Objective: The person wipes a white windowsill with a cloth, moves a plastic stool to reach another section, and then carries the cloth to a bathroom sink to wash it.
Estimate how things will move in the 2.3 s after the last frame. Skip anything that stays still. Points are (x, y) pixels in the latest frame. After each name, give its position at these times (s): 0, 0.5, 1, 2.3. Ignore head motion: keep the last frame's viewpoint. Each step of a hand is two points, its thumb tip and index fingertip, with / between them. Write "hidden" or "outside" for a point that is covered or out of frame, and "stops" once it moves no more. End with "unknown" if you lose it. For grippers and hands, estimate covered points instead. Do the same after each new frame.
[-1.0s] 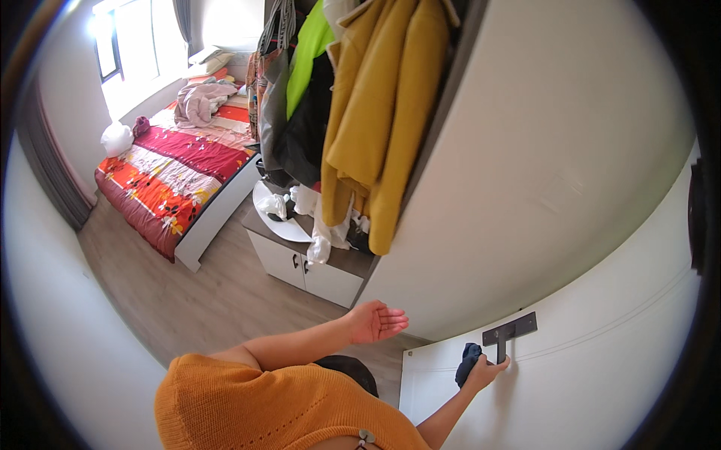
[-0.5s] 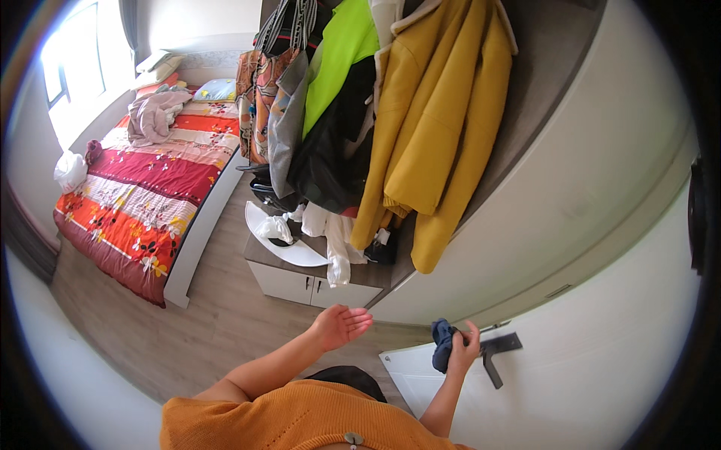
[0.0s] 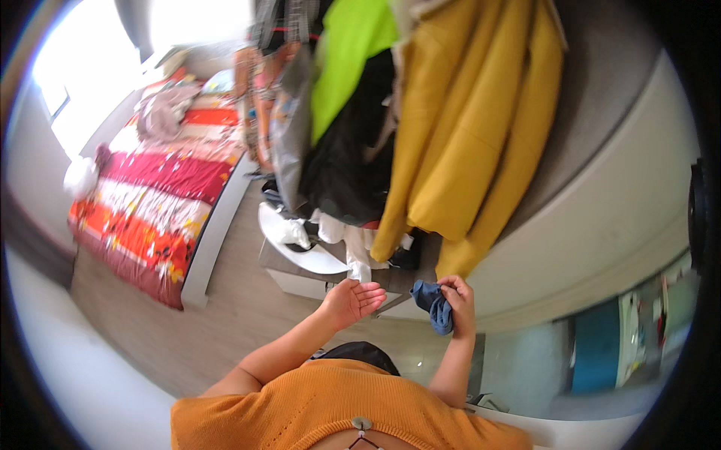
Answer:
dark blue cloth: (434, 306) (481, 374) (510, 394) (508, 412)
left hand: (353, 280)/(373, 284) (405, 292)/(415, 303) (450, 318)/(456, 327) (531, 409)/(525, 417)
right hand: (442, 288)/(439, 284) (502, 367)/(497, 354) (529, 390)/(528, 378) (510, 424)/(510, 422)

